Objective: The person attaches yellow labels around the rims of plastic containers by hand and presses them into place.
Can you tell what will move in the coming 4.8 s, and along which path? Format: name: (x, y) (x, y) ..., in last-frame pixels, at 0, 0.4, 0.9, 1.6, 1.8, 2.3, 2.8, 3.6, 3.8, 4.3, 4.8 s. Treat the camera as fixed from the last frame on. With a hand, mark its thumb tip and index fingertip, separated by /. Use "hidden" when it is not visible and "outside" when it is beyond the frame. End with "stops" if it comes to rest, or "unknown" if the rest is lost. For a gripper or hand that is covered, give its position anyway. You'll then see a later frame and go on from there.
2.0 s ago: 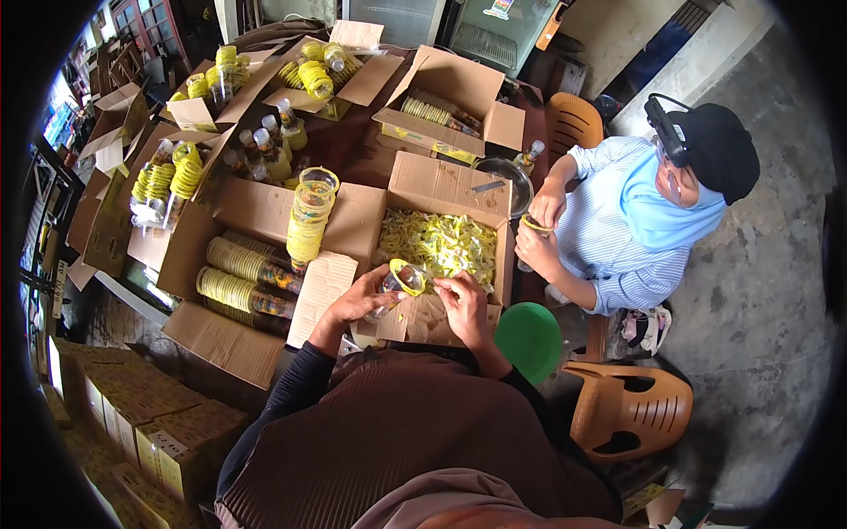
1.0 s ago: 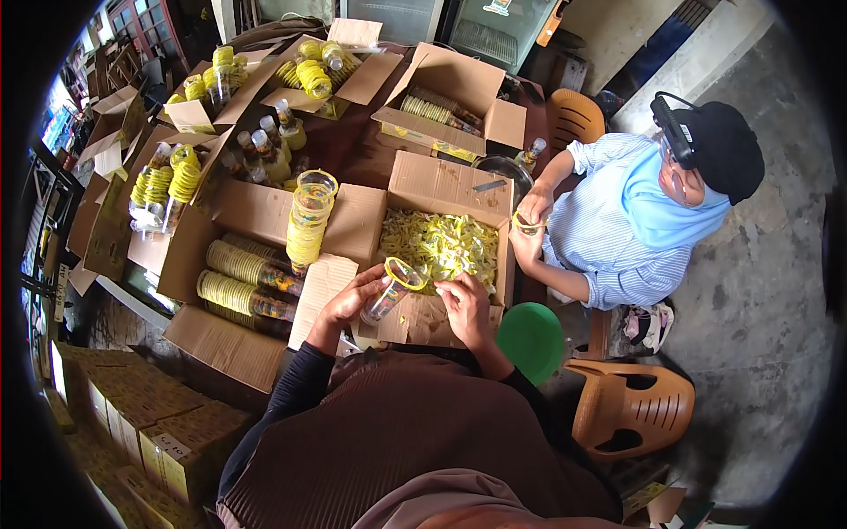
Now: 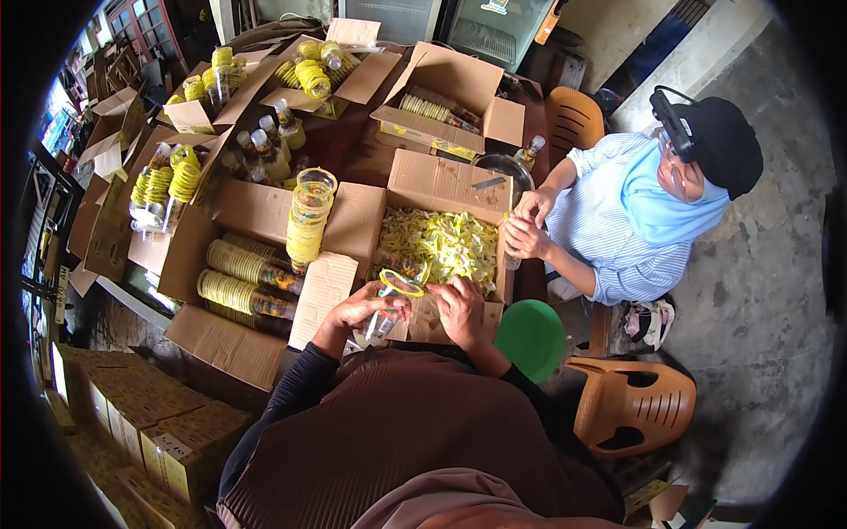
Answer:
clear plastic cup with yellow rim: (394, 296) (398, 297) (398, 299) (396, 294) (399, 290) (408, 287) (417, 294) (418, 293) (417, 297) (421, 320) (414, 324)
small knife blade: (420, 286) (421, 288) (422, 291) (426, 281) (428, 284) (425, 289) (429, 286) (436, 282) (436, 278) (432, 296) (440, 281)
left hand: (398, 303)/(407, 286) (402, 299)/(407, 274) (385, 290)/(405, 281) (401, 295)/(411, 288) (407, 300)/(410, 283) (414, 303)/(394, 276) (422, 311)/(405, 283) (417, 311)/(408, 278) (416, 314)/(410, 281) (415, 339)/(424, 309) (407, 342)/(415, 311)
right hand: (438, 291)/(431, 286) (442, 292)/(435, 287) (438, 294)/(432, 290) (439, 288)/(437, 281) (443, 289)/(440, 281) (437, 293)/(435, 283) (441, 292)/(435, 280) (450, 289)/(448, 280) (448, 290)/(449, 281) (441, 311)/(439, 301) (451, 291)/(449, 280)

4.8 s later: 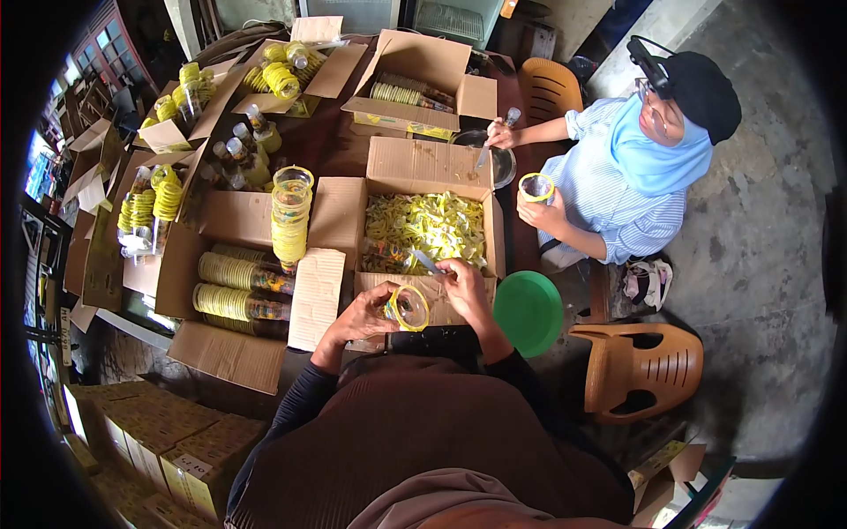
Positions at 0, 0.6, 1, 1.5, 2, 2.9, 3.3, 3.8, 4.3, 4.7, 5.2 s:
clear plastic cup with yellow rim: (406, 308) (396, 279) (399, 264) (394, 255) (401, 257) (408, 260) (404, 257) (406, 262) (411, 261) (423, 264) (427, 266)
small knife blade: (427, 262) (446, 287) (447, 271) (434, 262) (440, 276) (437, 255) (446, 258) (439, 276) (442, 277) (447, 242) (450, 257)
left hand: (401, 327)/(406, 294) (407, 296)/(396, 262) (414, 280)/(397, 243) (413, 271)/(389, 226) (420, 266)/(383, 233) (423, 275)/(396, 242) (411, 276)/(407, 243) (415, 276)/(409, 247) (429, 273)/(417, 249) (433, 280)/(419, 249) (433, 281)/(422, 250)
right hand: (440, 270)/(437, 259) (450, 286)/(452, 277) (456, 282)/(459, 273) (445, 278)/(447, 268) (440, 280)/(441, 270) (447, 268)/(447, 258) (458, 268)/(455, 260) (446, 284)/(448, 273) (446, 278)/(448, 270) (453, 264)/(456, 254) (450, 267)/(453, 256)

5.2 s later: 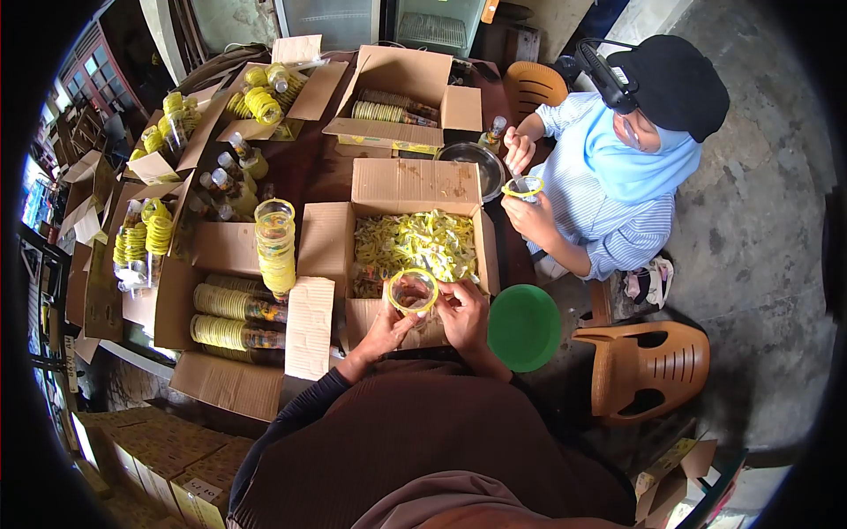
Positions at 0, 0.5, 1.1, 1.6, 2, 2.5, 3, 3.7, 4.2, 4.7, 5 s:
clear plastic cup with yellow rim: (413, 292) (413, 294) (411, 289) (407, 304) (418, 317) (407, 313) (408, 313) (412, 305) (413, 305) (399, 289) (405, 300)
small knife blade: (435, 282) (437, 289) (441, 268) (434, 289) (434, 294) (434, 295) (435, 294) (428, 302) (437, 296) (443, 314) (436, 313)
left hand: (421, 307)/(408, 276) (420, 309)/(406, 277) (417, 311)/(408, 270) (406, 316)/(402, 283) (413, 331)/(415, 300) (395, 320)/(404, 292) (388, 314)/(411, 296) (409, 319)/(409, 285) (407, 322)/(407, 289) (411, 305)/(395, 277) (429, 308)/(403, 288)
right hand: (436, 292)/(439, 281) (436, 292)/(438, 282) (447, 288)/(450, 278) (440, 302)/(441, 292) (438, 308)/(438, 295) (440, 314)/(442, 306) (443, 313)/(444, 305) (447, 315)/(440, 304) (445, 304)/(445, 294) (451, 314)/(452, 304) (442, 322)/(443, 313)

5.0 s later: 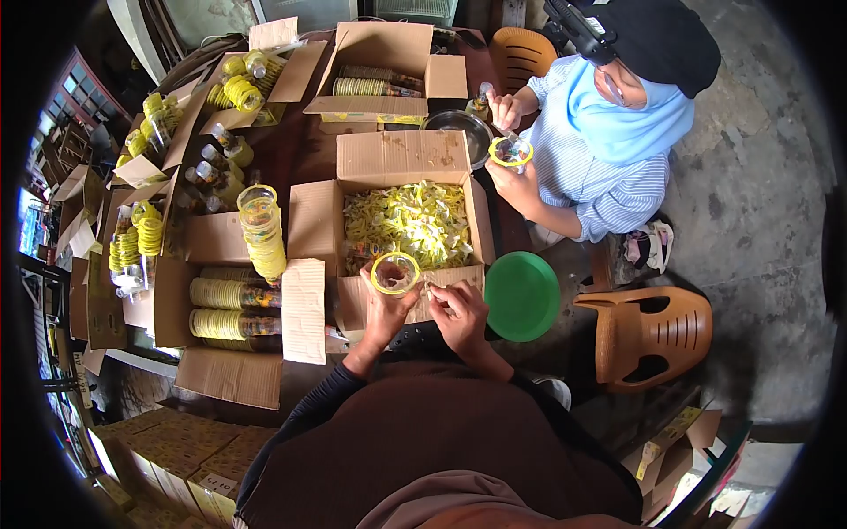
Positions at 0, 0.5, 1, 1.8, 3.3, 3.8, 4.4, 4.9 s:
clear plastic cup with yellow rim: (394, 275) (399, 281) (392, 281) (399, 290) (400, 290) (396, 289) (219, 206) (255, 193)
small knife blade: (426, 287) (435, 265) (426, 266) (418, 275) (442, 295) (436, 294) (455, 295) (433, 301)
left hand: (420, 282)/(391, 263) (423, 288)/(396, 271) (418, 291)/(390, 270) (419, 299)/(389, 280) (419, 303)/(385, 283) (427, 301)/(387, 282) (254, 205)/(200, 197) (266, 199)/(239, 172)
right hand: (433, 296)/(433, 286) (440, 281)/(443, 271) (434, 285)/(435, 276) (427, 293)/(430, 285) (445, 300)/(444, 291) (443, 294)/(443, 289) (465, 299)/(463, 291) (442, 307)/(441, 300)

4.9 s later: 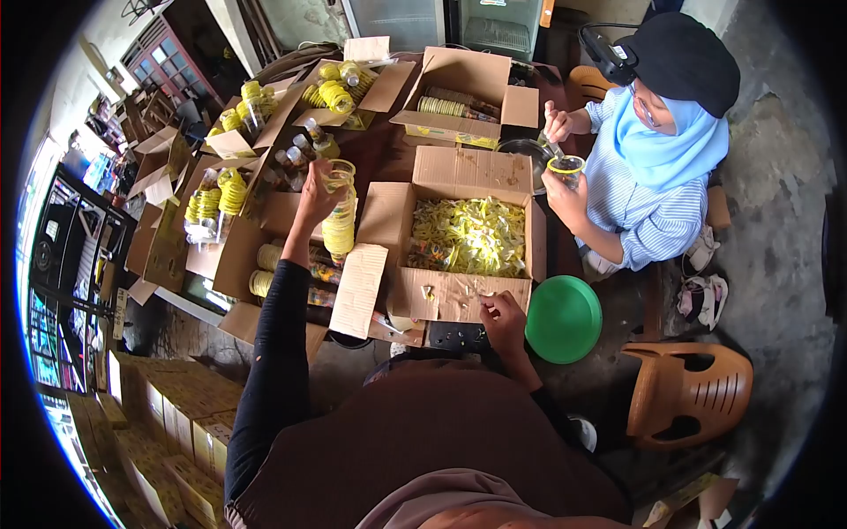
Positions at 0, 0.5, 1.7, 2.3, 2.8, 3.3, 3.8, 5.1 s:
small knife blade: (476, 296) (469, 300) (485, 304) (480, 290) (475, 308) (475, 289) (477, 295) (464, 274)
clear plastic cup with yellow rim: hidden hidden (439, 237) (413, 264) (427, 262) (421, 250) (408, 264) (433, 285)
clear plastic cup with yellow rim: hidden hidden (430, 239) (410, 275) (427, 273) (424, 261) (409, 275) (424, 286)
left hand: (347, 182)/(328, 155) (356, 182)/(341, 159) (436, 254)/(429, 227) (424, 269)/(403, 254) (434, 267)/(421, 262) (425, 253)/(423, 244) (413, 267)/(411, 261) (432, 303)/(429, 272)
right hand: (483, 304)/(483, 297) (473, 307)/(474, 301) (490, 313)/(495, 307) (486, 296)/(488, 290) (483, 317)/(482, 310) (479, 293)/(481, 289) (480, 296)/(481, 291) (464, 286)/(468, 281)

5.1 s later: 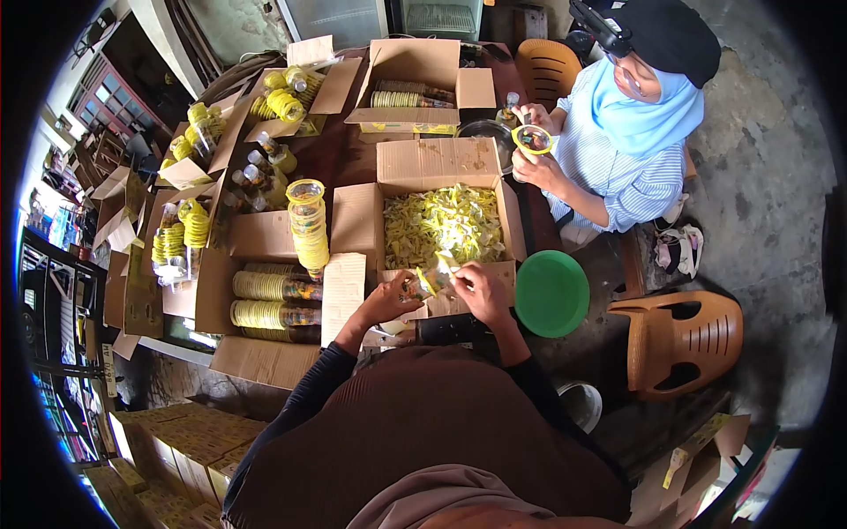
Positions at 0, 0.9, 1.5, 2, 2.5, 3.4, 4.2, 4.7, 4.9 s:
small knife blade: (450, 268) hidden hidden (545, 271) (522, 273) (428, 248) (419, 245) (428, 250) (430, 252)
clear plastic cup with yellow rim: (420, 284) (485, 266) (488, 264) (464, 264) (425, 248) (404, 263) (397, 261) (401, 273) (406, 275)
clear plastic cup with yellow rim: (410, 287) (430, 255) hidden hidden hidden hidden hidden hidden hidden
left hand: (422, 302)/(412, 272) (426, 268)/(428, 233) (477, 278)/(474, 262) (461, 268)/(464, 261) (413, 247)/(428, 241) (410, 281)/(390, 247) (403, 279)/(402, 248) (408, 286)/(412, 270) (404, 285)/(414, 272)
right hand: (452, 281)/(455, 274) (505, 273)/(511, 267) (520, 269)/(520, 262) (547, 284)/(552, 274) (528, 282)/(530, 271) (444, 255)/(437, 250) (434, 257)/(429, 252) (441, 261)/(432, 254) (446, 262)/(439, 257)

